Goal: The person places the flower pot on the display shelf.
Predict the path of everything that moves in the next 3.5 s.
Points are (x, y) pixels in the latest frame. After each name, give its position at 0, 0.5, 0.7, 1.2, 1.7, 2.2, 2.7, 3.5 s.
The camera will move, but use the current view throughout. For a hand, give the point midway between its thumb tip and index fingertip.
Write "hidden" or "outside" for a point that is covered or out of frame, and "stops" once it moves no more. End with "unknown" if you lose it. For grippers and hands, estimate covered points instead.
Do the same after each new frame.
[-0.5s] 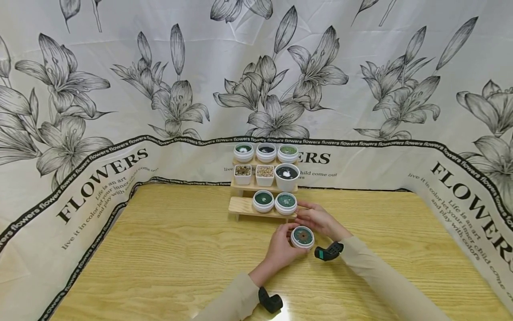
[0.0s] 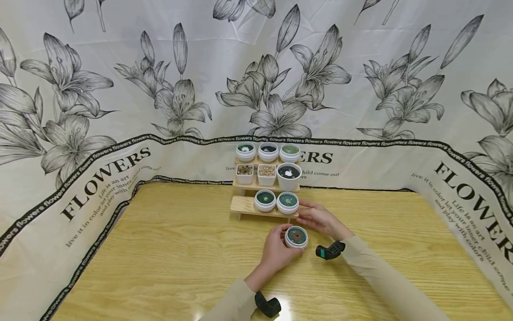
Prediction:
round white flower pot with green top and red center: (297, 237) (284, 238) (279, 237) (262, 233) (247, 222) (242, 208) (241, 201) (243, 198)
left hand: (306, 236) (294, 236) (289, 235) (272, 231) (257, 220) (252, 207) (252, 201) (252, 198)

